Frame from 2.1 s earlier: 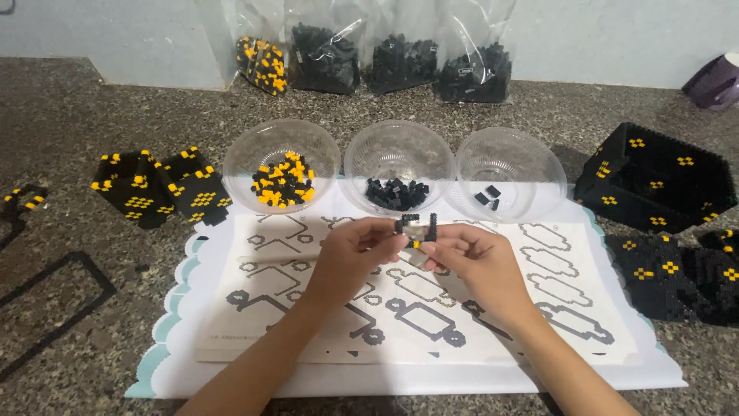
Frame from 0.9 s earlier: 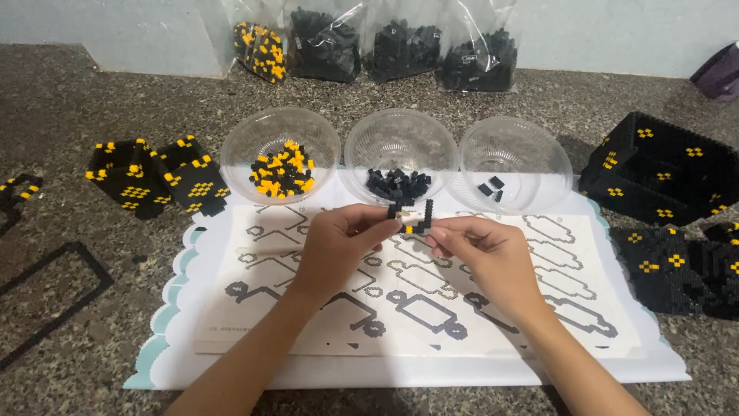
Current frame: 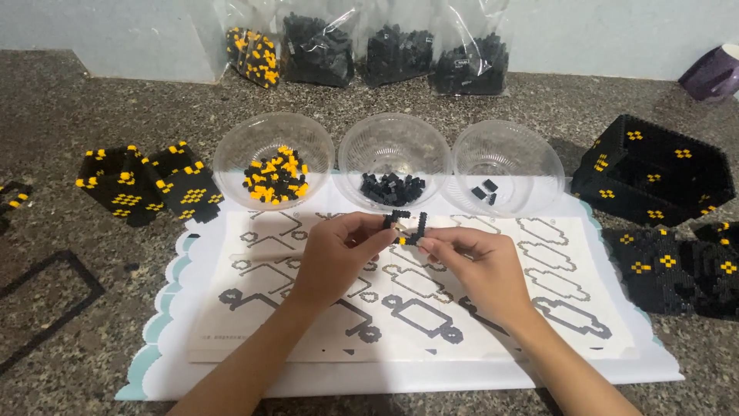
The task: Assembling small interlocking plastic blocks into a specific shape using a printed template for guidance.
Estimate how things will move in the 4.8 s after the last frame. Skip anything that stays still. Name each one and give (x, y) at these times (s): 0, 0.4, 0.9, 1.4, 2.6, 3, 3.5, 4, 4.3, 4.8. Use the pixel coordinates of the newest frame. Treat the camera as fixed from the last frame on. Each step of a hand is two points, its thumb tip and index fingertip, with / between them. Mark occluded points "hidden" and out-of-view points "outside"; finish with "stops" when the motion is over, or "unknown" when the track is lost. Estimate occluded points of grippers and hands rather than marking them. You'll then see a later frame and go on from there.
small black and yellow block assembly: (405, 228) (406, 226) (417, 228) (417, 232) (420, 225) (440, 219) (436, 221) (437, 226) stops
left hand: (394, 236)/(389, 227) (396, 235)/(393, 226) (356, 216)/(366, 204) (258, 178)/(285, 173) (262, 159)/(279, 148) (325, 155)/(332, 126) (248, 174)/(259, 157) (258, 166)/(290, 168) (245, 161)/(279, 172) (253, 170)/(291, 165)
right hand: (427, 246)/(421, 237) (426, 244)/(420, 235) (425, 243)/(432, 255) (424, 243)/(430, 255) (430, 240)/(433, 246) (450, 227)/(443, 214) (448, 229)/(441, 216) (452, 225)/(440, 222) stops

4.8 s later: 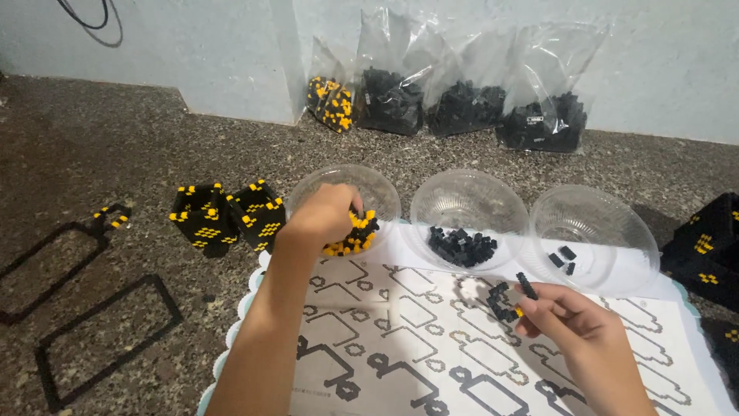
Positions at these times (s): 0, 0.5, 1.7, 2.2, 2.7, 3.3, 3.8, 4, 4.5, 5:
small black and yellow block assembly: (510, 299) (510, 298) (524, 290) (525, 287) (525, 287) (511, 309) (495, 325) (496, 331) (499, 334) (497, 337)
tiny plastic block: hidden hidden hidden hidden hidden hidden (476, 290) (481, 295) (495, 309) (493, 313)
left hand: (327, 217)/(360, 214) (325, 218)/(357, 229) (339, 219)/(349, 218) (339, 222)/(342, 204) (351, 185)/(358, 178) (459, 272)/(454, 254) (476, 293)/(474, 286) (476, 290)/(477, 290) (489, 316)/(487, 302) (488, 323)/(487, 305)
right hand: (528, 303)/(516, 296) (533, 304)/(520, 295) (541, 297)/(530, 287) (544, 294)/(538, 286) (544, 295)/(534, 279) (516, 322)/(511, 293) (505, 326)/(484, 321) (502, 323)/(481, 323) (499, 327)/(484, 323) (499, 333)/(484, 325)

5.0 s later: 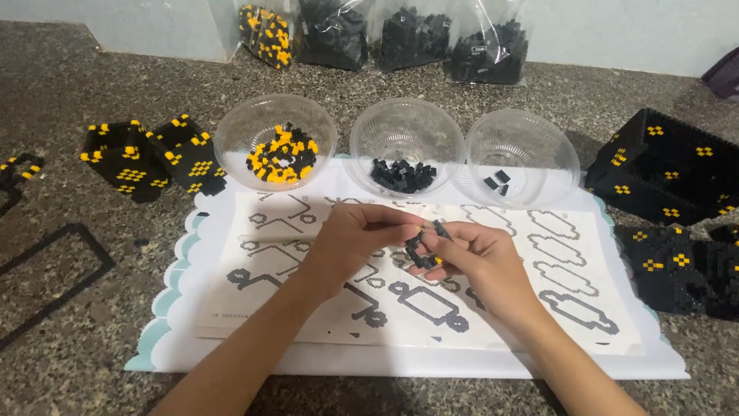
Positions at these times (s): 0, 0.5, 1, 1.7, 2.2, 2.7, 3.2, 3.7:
left hand: (417, 233)/(419, 220) (420, 236)/(416, 222) (416, 241)/(413, 225) (407, 243)/(403, 230) (409, 245)/(408, 230) (407, 244)/(400, 230) stops
right hand: (426, 240)/(415, 238) (421, 243)/(412, 240) (420, 246)/(411, 242) (415, 250)/(404, 248) (415, 252)/(405, 249) (415, 252)/(404, 246) (412, 256)/(402, 246) (410, 257)/(402, 248)

